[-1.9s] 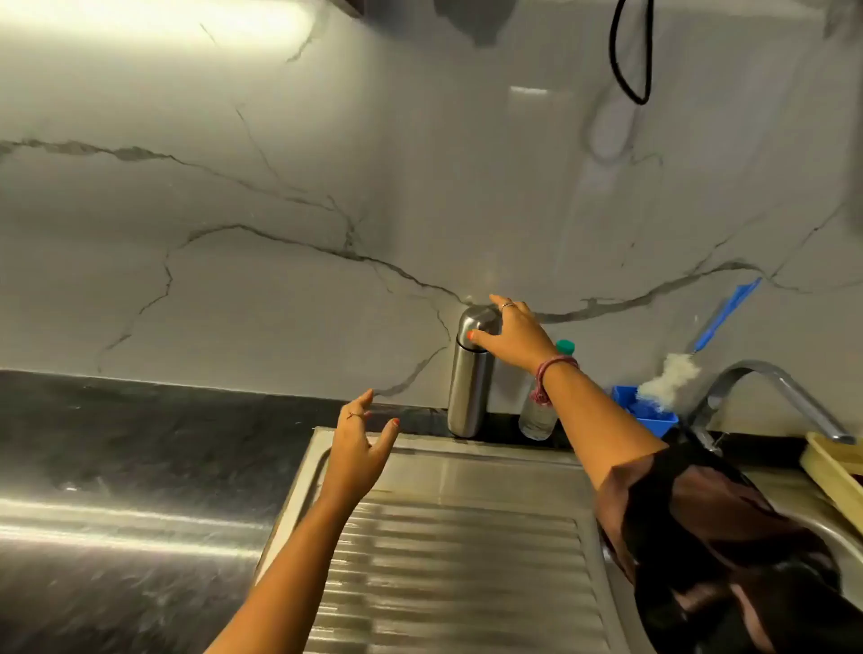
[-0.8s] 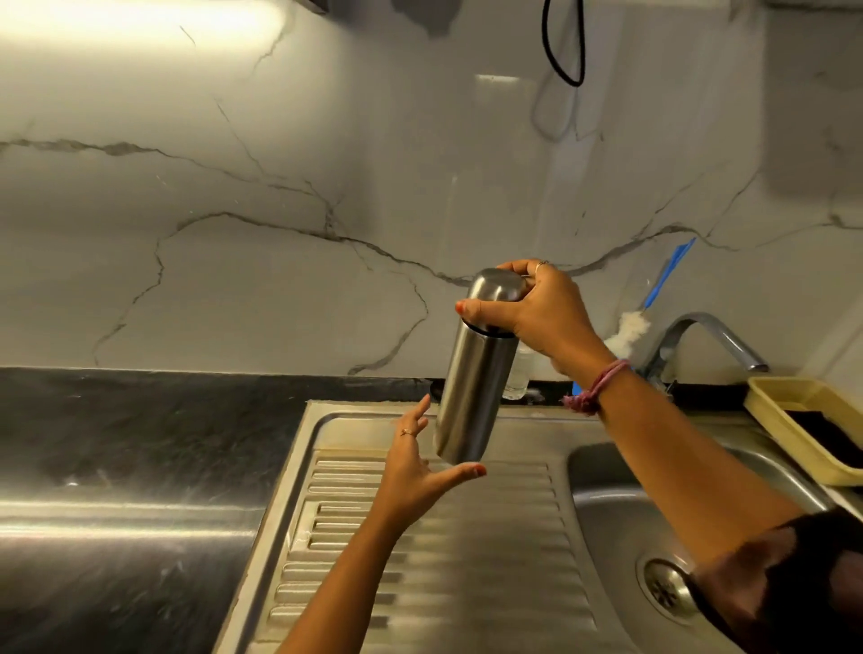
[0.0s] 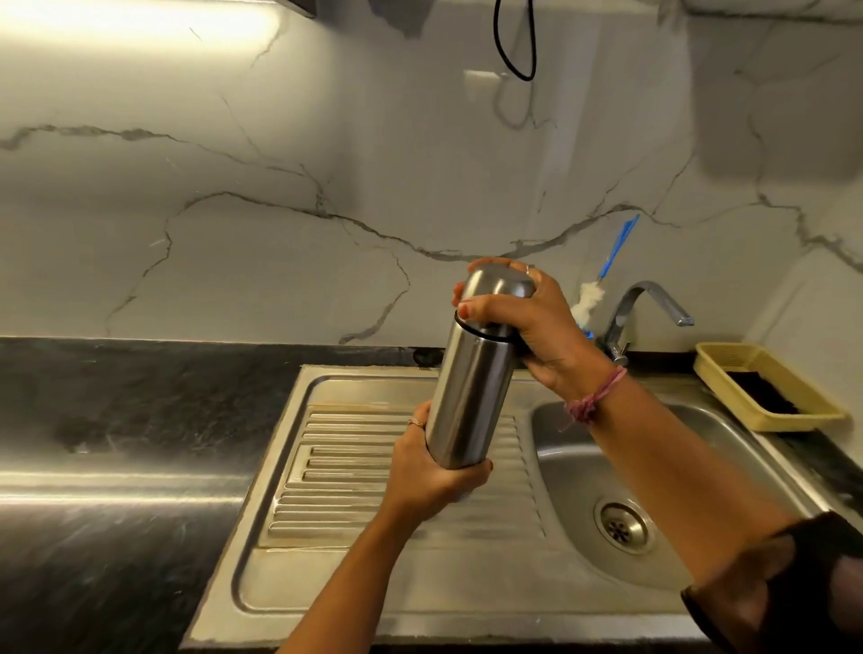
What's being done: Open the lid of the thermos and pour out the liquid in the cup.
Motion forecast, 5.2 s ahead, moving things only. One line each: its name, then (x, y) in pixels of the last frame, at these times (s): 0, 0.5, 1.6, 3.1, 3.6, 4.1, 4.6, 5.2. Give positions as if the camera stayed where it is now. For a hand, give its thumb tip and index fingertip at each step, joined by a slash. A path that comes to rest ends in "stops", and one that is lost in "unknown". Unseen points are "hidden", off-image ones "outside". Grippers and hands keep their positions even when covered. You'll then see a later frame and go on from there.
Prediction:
stainless steel thermos body: (467, 409) (478, 425) (462, 428) (423, 427) (384, 423) (376, 423) (382, 424) (407, 422)
steel thermos cup lid: (495, 297) (523, 322) (500, 336) (490, 281) (503, 363) (493, 420) (488, 425) (486, 430)
black thermos stopper: hidden hidden hidden (450, 333) (399, 334) (392, 338) (399, 340) (422, 325)
left hand: (497, 471)/(460, 411) (501, 487)/(459, 419) (484, 493)/(444, 426) (445, 487)/(410, 433) (411, 474)/(371, 430) (403, 466)/(362, 425) (409, 465)/(369, 424) (436, 471)/(400, 425)
right hand: (462, 316)/(467, 276) (508, 335)/(506, 313) (520, 366)/(466, 314) (491, 289)/(477, 257) (489, 378)/(510, 345) (482, 439)/(502, 404) (478, 445)/(501, 408) (422, 317)/(422, 319)

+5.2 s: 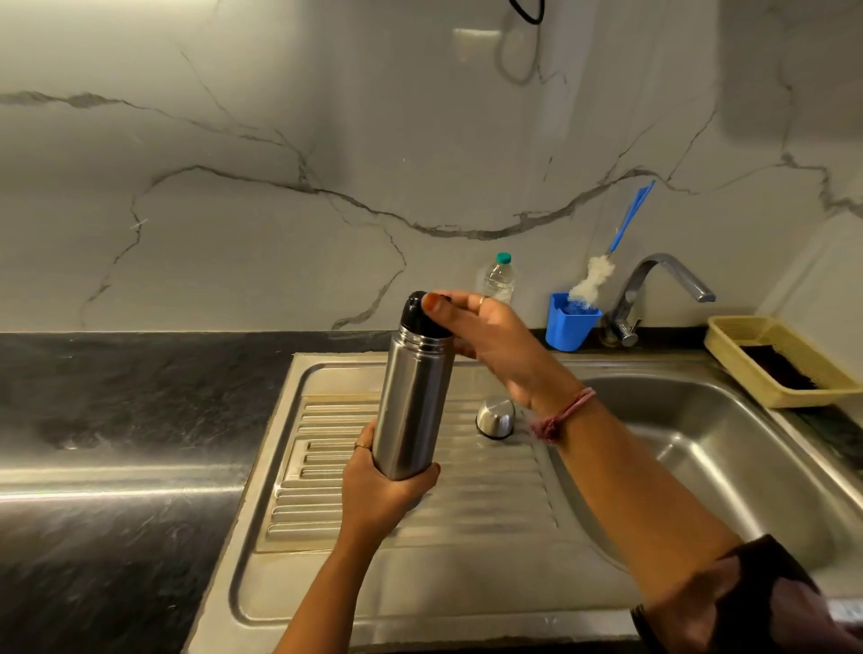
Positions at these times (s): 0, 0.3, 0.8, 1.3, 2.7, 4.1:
stainless steel thermos body: (410, 417) (432, 432) (437, 439) (438, 438) (425, 443) (412, 440)
black thermos stopper: (426, 314) (460, 319) (466, 317) (471, 320) (485, 335) (512, 314)
left hand: (446, 473)/(404, 422) (466, 491)/(423, 430) (469, 513)/(436, 443) (457, 523)/(433, 446) (439, 515)/(406, 433) (439, 516)/(406, 449)
right hand: (426, 306)/(425, 306) (418, 336)/(433, 314) (430, 345)/(430, 312) (447, 356)/(422, 304) (470, 367)/(458, 324) (522, 352)/(506, 285)

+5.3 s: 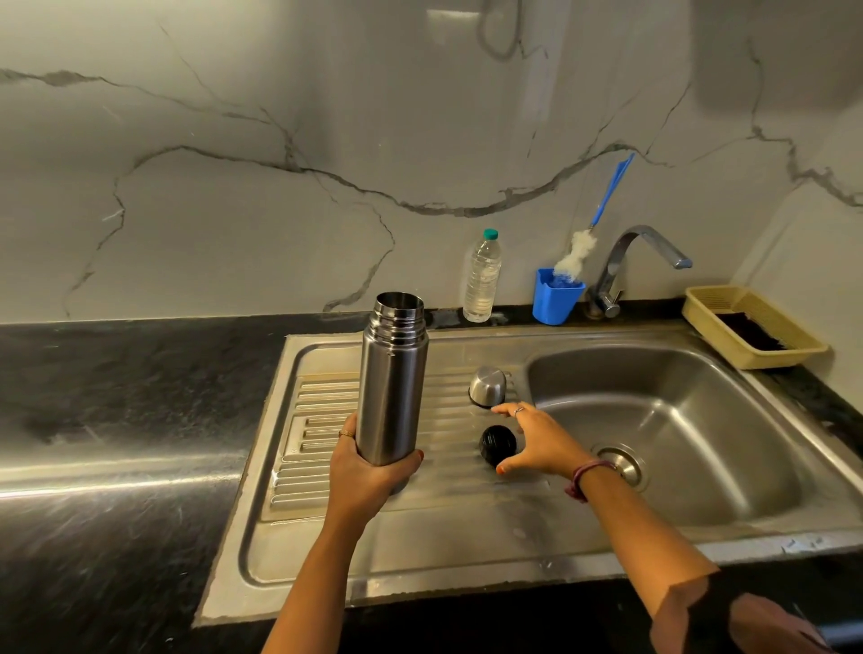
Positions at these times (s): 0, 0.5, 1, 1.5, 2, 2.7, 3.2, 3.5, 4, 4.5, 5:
stainless steel thermos body: (390, 402) (467, 383) (657, 379) (770, 395) (761, 431) (780, 428) (802, 401) (792, 395) (779, 395) (773, 395) (767, 391)
left hand: (423, 461)/(388, 415) (504, 453)/(470, 400) (677, 460)/(638, 406) (626, 478)/(611, 468) (587, 497)/(584, 497) (587, 478)/(585, 486) stops
right hand: (497, 467)/(492, 409) (504, 415)/(506, 357) (649, 404)/(646, 362) (745, 413)/(749, 374) (760, 462)/(747, 425) (782, 461)/(763, 419) (789, 412)/(745, 377) (769, 397)/(725, 370) (759, 401)/(715, 371) (751, 402)/(708, 370) (744, 397)/(701, 364)

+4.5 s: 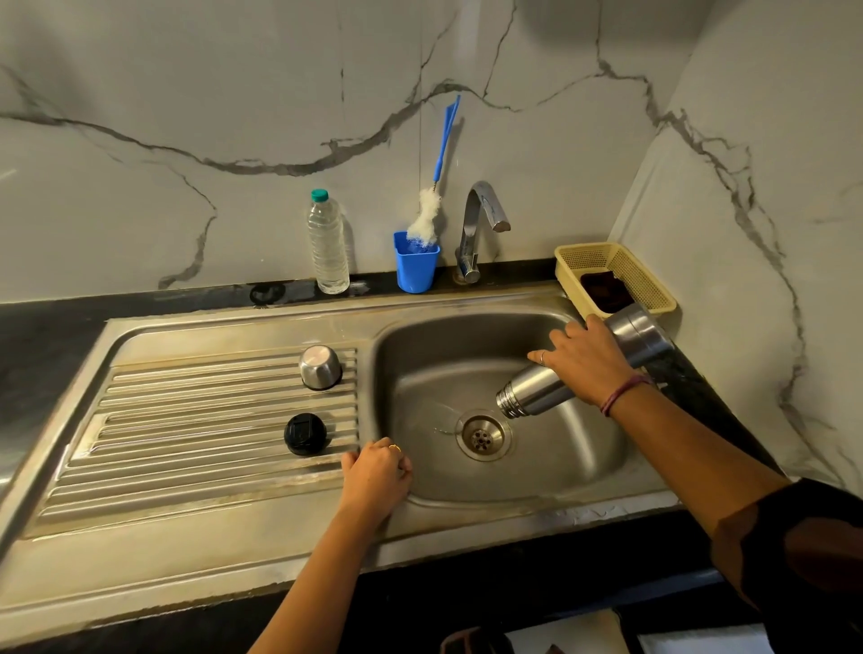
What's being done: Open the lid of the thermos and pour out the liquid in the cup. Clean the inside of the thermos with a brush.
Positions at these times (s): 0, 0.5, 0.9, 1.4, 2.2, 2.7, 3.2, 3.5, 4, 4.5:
stainless steel thermos body: (584, 365) (579, 362) (535, 367) (487, 367) (447, 334) (425, 336) (417, 334) (417, 338) (420, 346) (421, 384)
blue and white bottle brush: (430, 201) (430, 201) (430, 201) (430, 201) (430, 201) (430, 201) (429, 196) (429, 181) (459, 108) (485, 140)
left hand: (405, 459)/(407, 461) (405, 459)/(406, 463) (415, 443)/(416, 446) (419, 376)/(400, 358) (471, 316)/(435, 288) (448, 316)/(413, 292) (438, 318)/(408, 298) (439, 321)/(408, 299) (444, 329)/(414, 304) (447, 364)/(415, 337)
right hand: (563, 374)/(529, 341) (558, 368)/(523, 336) (525, 397)/(515, 334) (460, 385)/(484, 339) (489, 316)/(482, 295) (481, 162)/(472, 161) (444, 147)/(431, 153) (441, 133)/(427, 135) (470, 48)/(468, 40) (521, 62)/(505, 58)

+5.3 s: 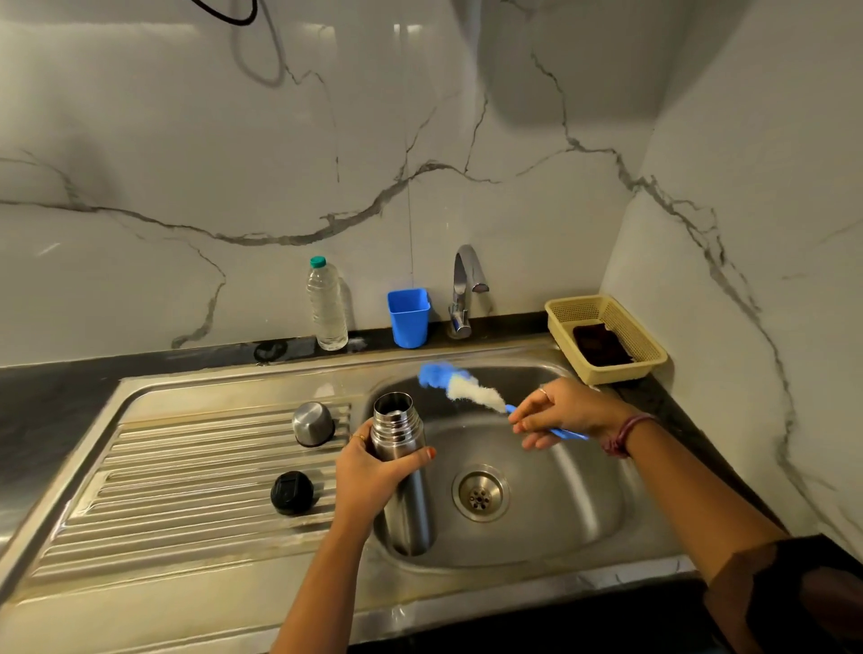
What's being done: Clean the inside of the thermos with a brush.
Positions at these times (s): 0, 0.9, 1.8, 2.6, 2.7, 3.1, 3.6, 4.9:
stainless steel thermos body: (403, 477) (415, 459) (470, 385) (464, 382) (464, 383) (470, 385) (472, 385) (470, 402)
blue and white bottle brush: (491, 398) (547, 394) (562, 379) (548, 385) (549, 386) (553, 391) stops
left hand: (430, 459)/(401, 428) (448, 436)/(408, 406) (498, 377)/(463, 319) (490, 373)/(464, 310) (490, 374)/(464, 310) (494, 373)/(463, 311) (495, 372)/(461, 312) (491, 397)/(466, 361)
right hand: (520, 427)/(512, 424) (584, 434)/(573, 425) (578, 404)/(571, 408) (563, 408)/(555, 421) (563, 408)/(555, 419) (568, 412)/(559, 423) (568, 417)/(561, 429) (569, 415)/(568, 429)

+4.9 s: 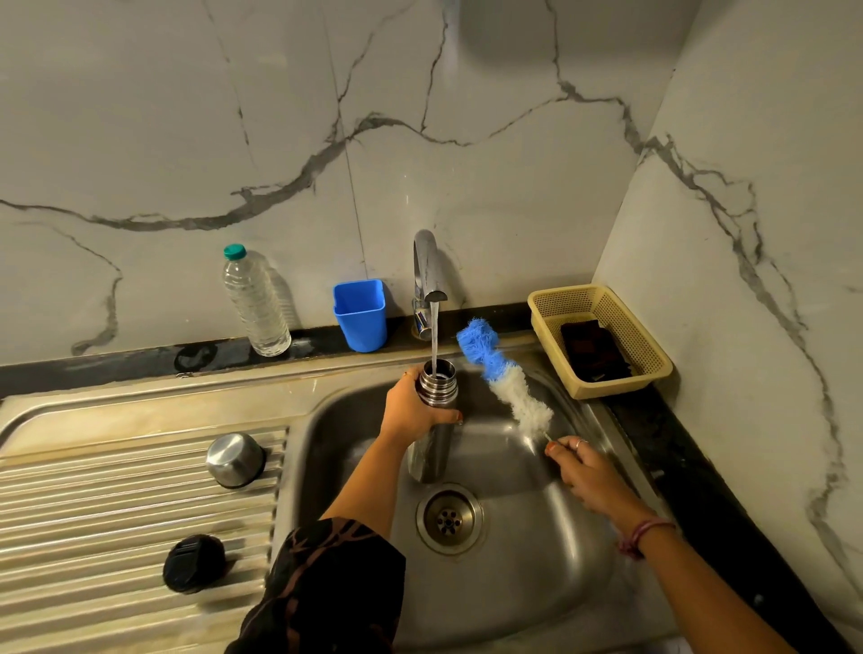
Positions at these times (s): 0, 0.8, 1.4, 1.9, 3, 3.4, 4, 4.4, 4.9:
stainless steel thermos body: (433, 425) (413, 432) (405, 436) (396, 434) (393, 423) (387, 423) (384, 424) (396, 414) (391, 418)
blue and white bottle brush: (531, 413) (551, 364) (514, 311) (493, 319) (494, 305) (499, 303) (492, 313) (486, 346) (469, 340)
left hand: (457, 421)/(430, 372) (442, 428)/(419, 376) (437, 431)/(419, 376) (431, 430)/(411, 376) (441, 422)/(419, 369) (438, 418)/(414, 365) (432, 419)/(407, 367) (447, 413)/(423, 359) (439, 415)/(418, 362)
right hand: (552, 446)/(550, 462) (612, 361)/(592, 359) (559, 273)/(542, 277) (522, 287)/(525, 277) (525, 275)/(517, 273) (519, 288)/(548, 297) (544, 273)/(518, 283) (510, 317)/(523, 331) (533, 295)/(527, 288)

